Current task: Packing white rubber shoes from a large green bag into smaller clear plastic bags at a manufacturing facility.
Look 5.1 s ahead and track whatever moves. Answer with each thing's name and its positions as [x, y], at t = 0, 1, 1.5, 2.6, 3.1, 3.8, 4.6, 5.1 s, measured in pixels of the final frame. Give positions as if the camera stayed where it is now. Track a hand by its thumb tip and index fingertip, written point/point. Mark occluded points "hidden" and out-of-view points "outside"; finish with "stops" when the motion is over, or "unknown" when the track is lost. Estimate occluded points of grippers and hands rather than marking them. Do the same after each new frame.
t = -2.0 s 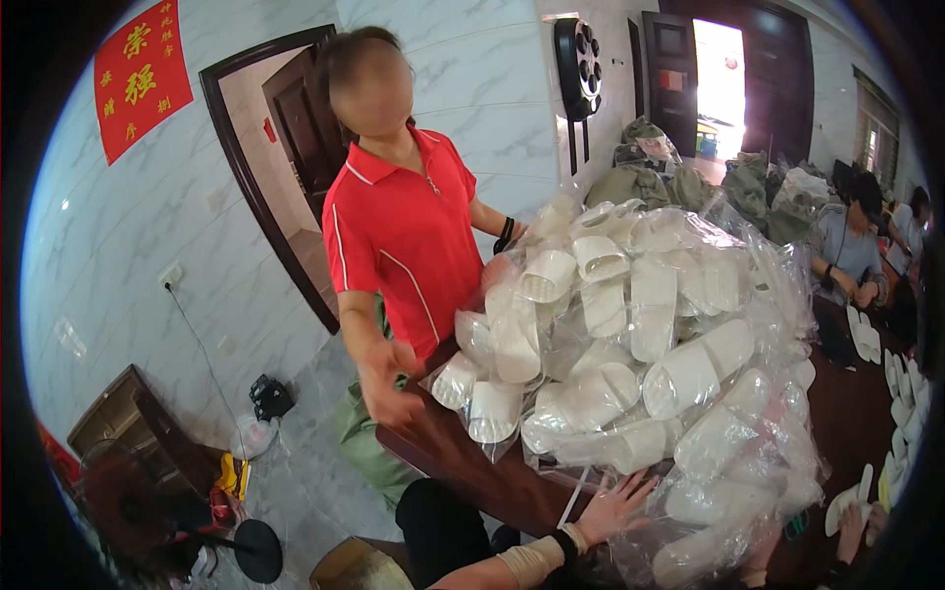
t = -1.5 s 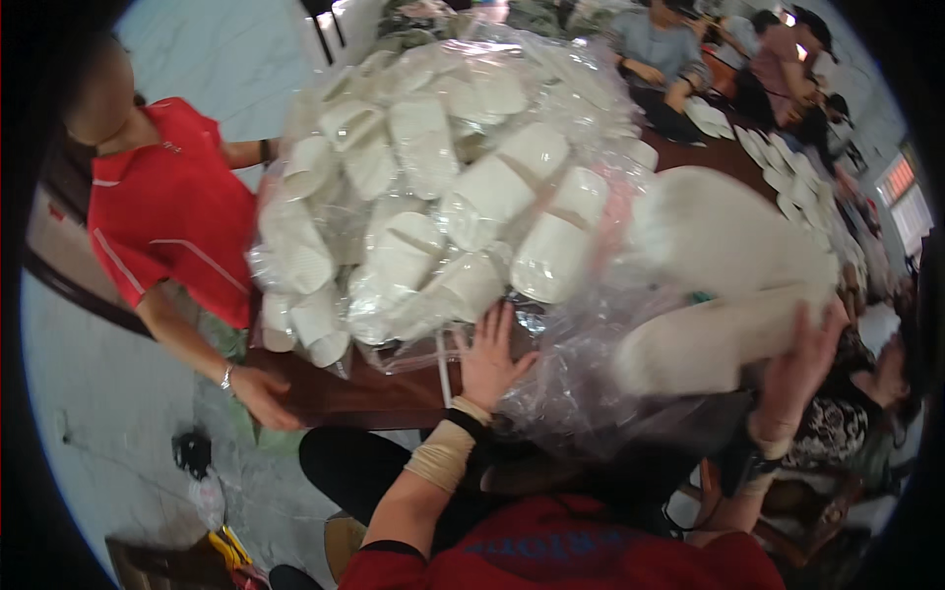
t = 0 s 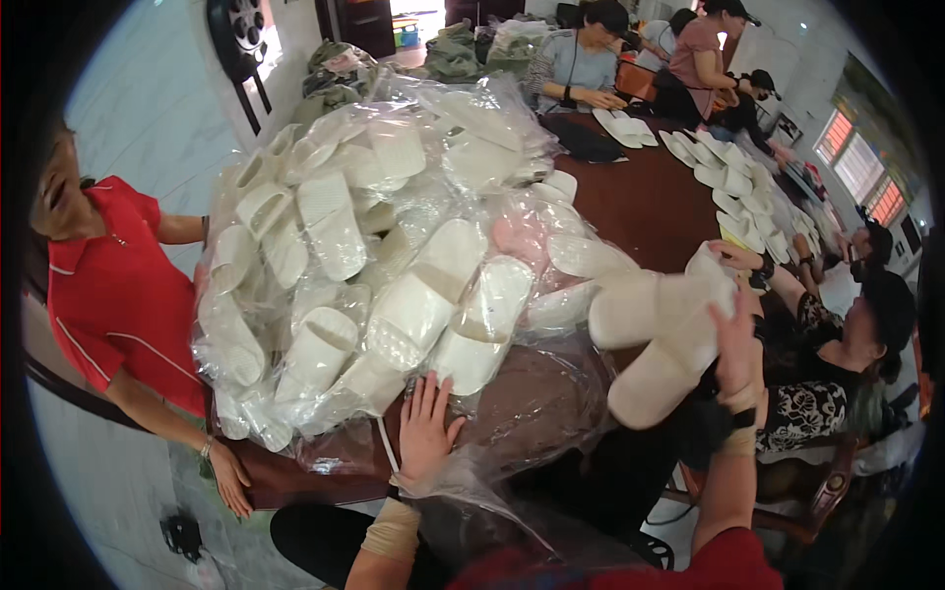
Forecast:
pair of white slippers: [661, 339] [666, 227] stops
pair of white slippers: [452, 310] [470, 308] [505, 389] [512, 395] [509, 400] [505, 403] [506, 404] [679, 342]
clear plastic bag: [458, 307] [474, 312] [513, 391] [526, 395] stops
right hand: [707, 306]/[716, 292] [516, 229]/[510, 229] [602, 317]/[590, 323] [580, 376]/[583, 357] [570, 383]/[564, 375] [561, 413]/[558, 396] [556, 399]/[548, 371] [740, 343]/[739, 301]

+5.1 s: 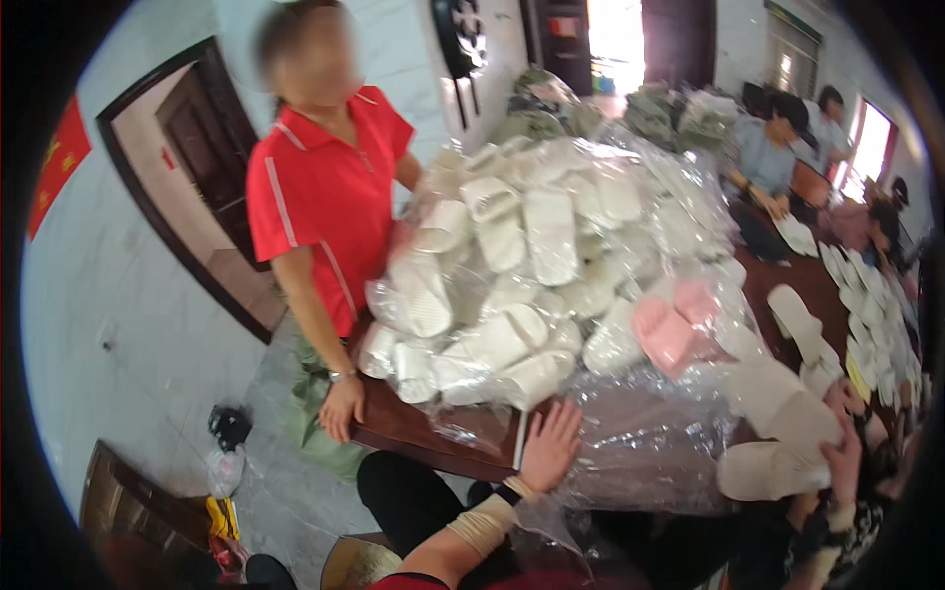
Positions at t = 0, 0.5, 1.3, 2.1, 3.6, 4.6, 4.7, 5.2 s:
pair of white slippers: [780, 435] [652, 400] [640, 433] [640, 433] [640, 433] [636, 438] [638, 436] [632, 424]
teal scissors: hidden hidden [754, 411] [681, 472] [746, 447] [755, 444] stops
left hand: [577, 441]/[577, 411] [574, 437]/[573, 407] [560, 433]/[564, 407] [587, 435]/[588, 430] [349, 502]/[344, 493] [574, 446]/[579, 417] [573, 446]/[575, 415] [588, 465]/[593, 437]
right hand: [825, 450]/[837, 412] [728, 423]/[731, 387] [760, 417]/[765, 399] [678, 487]/[681, 444] [758, 445]/[755, 432] [691, 438]/[701, 420] [691, 435]/[702, 417] [660, 399]/[665, 380]

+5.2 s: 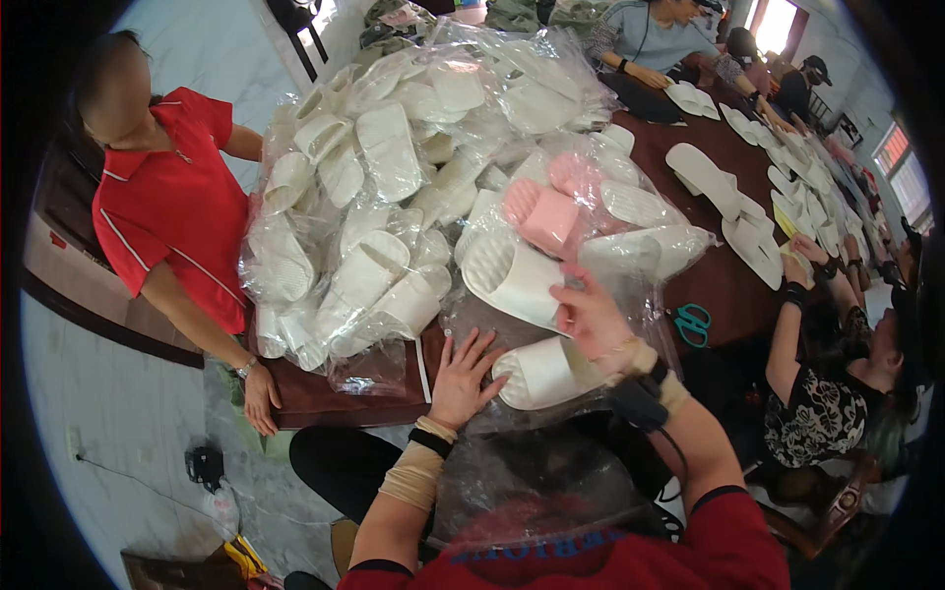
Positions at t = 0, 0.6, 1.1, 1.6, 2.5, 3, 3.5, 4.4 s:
pair of white slippers: [534, 324] [576, 361] [587, 322] [709, 165] [677, 168] [658, 171] stops
pair of white slippers: [644, 252] [644, 252] [644, 252] [644, 252] [647, 200] [469, 342] [485, 330] [478, 336]
clear plastic bag: [648, 252] [648, 252] [648, 252] [648, 252] [656, 186] [489, 327] [500, 322] [492, 329]
left hand: [506, 379]/[502, 348] [493, 372]/[489, 345] [491, 366]/[484, 333] unknown
right hand: [555, 291]/[559, 268] [648, 375]/[646, 359] [635, 352]/[639, 332] [717, 189]/[721, 175] [692, 146]/[690, 151] [602, 220]/[597, 238] [578, 265]/[575, 262] [543, 301]/[523, 275]

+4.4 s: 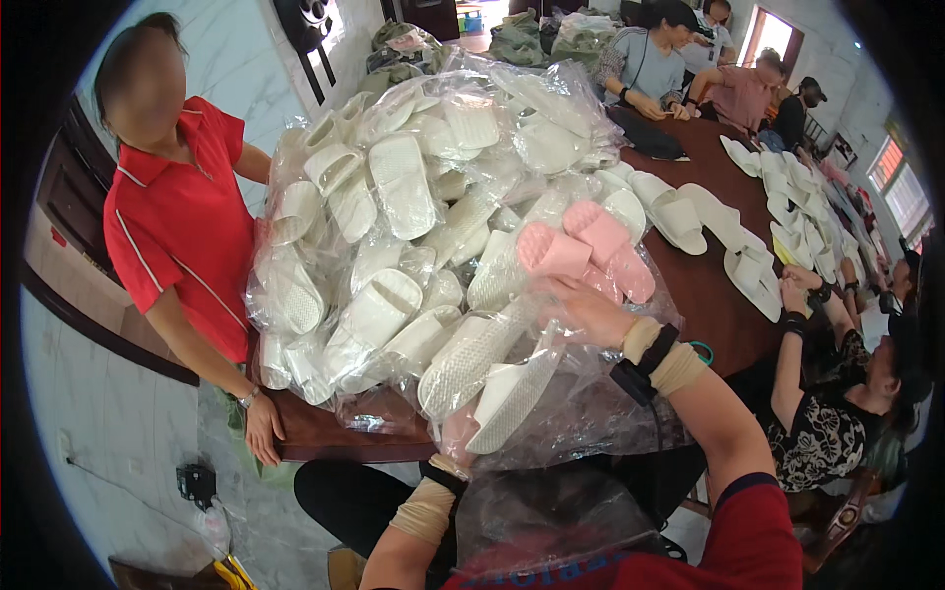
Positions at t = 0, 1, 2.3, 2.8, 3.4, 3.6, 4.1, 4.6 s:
pair of white slippers: [492, 376] [510, 377] [536, 357] [531, 370] [574, 391] [588, 390] [581, 373] [676, 327]
clear plastic bag: [506, 369] [525, 382] [547, 363] [546, 377] [567, 391] [569, 393] [560, 383] [573, 378]
left hand: [496, 407]/[488, 380] [499, 408]/[490, 380] [497, 402]/[486, 379] [495, 411]/[483, 409] [502, 402]/[494, 372] [503, 398]/[494, 369] [441, 382]/[443, 368] [495, 399]/[487, 368]
right hand: [557, 342]/[539, 317] [603, 371]/[593, 357] [597, 388]/[598, 364] [607, 387]/[603, 370] [642, 373]/[637, 362] [655, 379]/[651, 373] [649, 381]/[648, 368] [752, 361]/[755, 341]

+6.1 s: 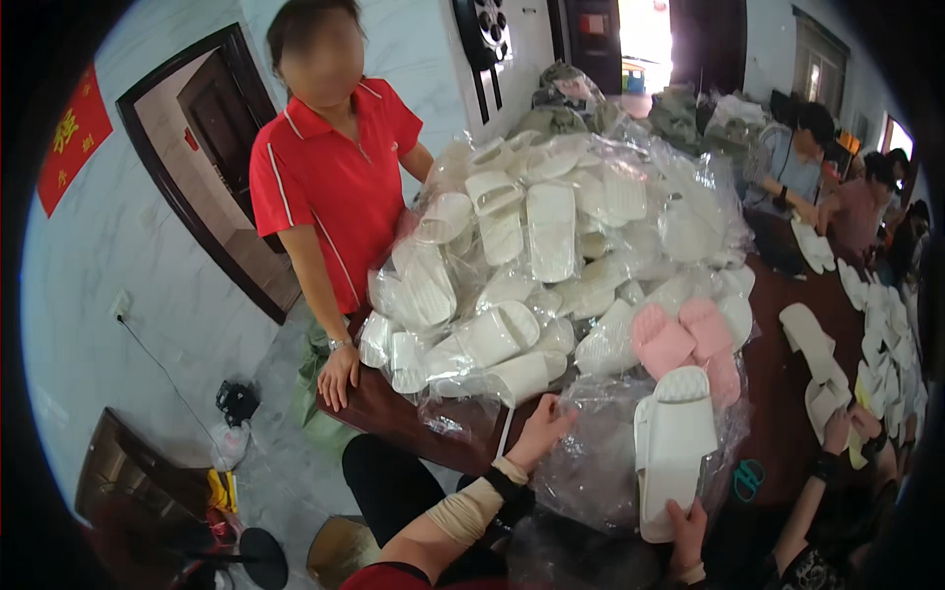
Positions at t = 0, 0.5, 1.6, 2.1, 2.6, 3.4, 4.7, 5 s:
pair of white slippers: [673, 450] [689, 390] [727, 466] [739, 445] [830, 342] stops
pair of pink slippers: [687, 342] [687, 342] [687, 342] [687, 342] [687, 342] [687, 381] [599, 454] [594, 455]
clear plastic bag: [605, 450] [615, 452] [622, 466] [622, 466] [622, 466] [622, 466] hidden hidden
clear plastic bag: [694, 351] [694, 351] [694, 351] [694, 351] [694, 351] [683, 385] [613, 461] [610, 457]
left hand: [570, 419]/[556, 406] [533, 413]/[530, 408] [574, 443]/[572, 410] [571, 451]/[569, 416] unknown
right hand: [669, 504]/[671, 495] [664, 498]/[678, 482] [710, 483]/[724, 469] [768, 460]/[767, 457] [757, 363]/[756, 357] [755, 359]/[752, 367] [702, 445]/[686, 444] [644, 467]/[645, 451]

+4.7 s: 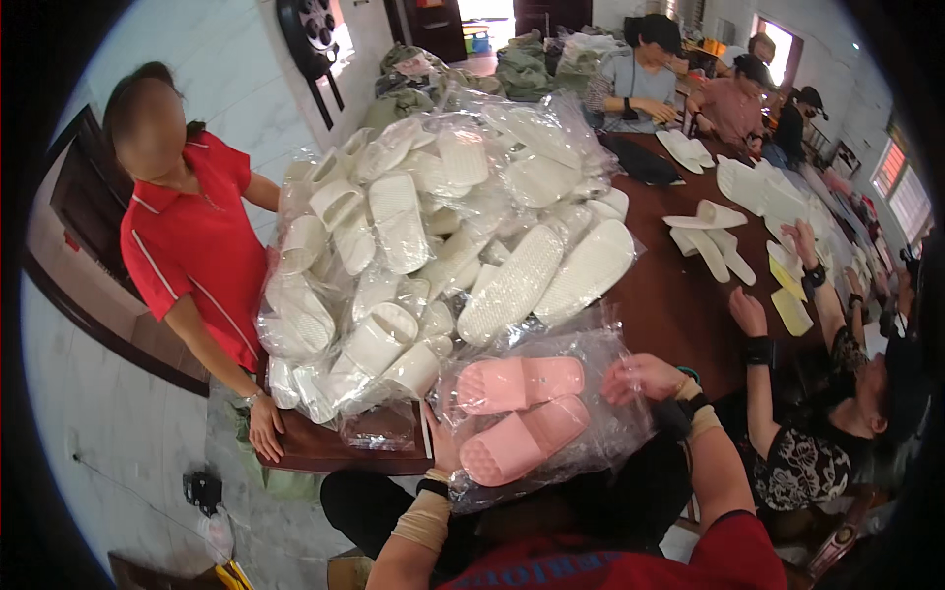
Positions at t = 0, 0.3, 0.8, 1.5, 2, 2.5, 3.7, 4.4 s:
pair of pink slippers: [523, 413] [521, 415] [528, 402] [549, 400] [546, 400] [698, 273] [678, 258] [678, 258]
left hand: [487, 427]/[486, 403] [474, 426]/[471, 401] [488, 427]/[485, 398] [486, 418]/[479, 387] [471, 409]/[469, 380] [483, 416]/[470, 385] [479, 416]/[467, 385] [490, 419]/[477, 388]
right hand: [620, 372]/[606, 376] [572, 410]/[569, 395] [585, 392]/[582, 369] [589, 386]/[586, 369] [591, 384]/[589, 374] [757, 306]/[754, 297] [611, 243]/[604, 221] [560, 223]/[562, 207]

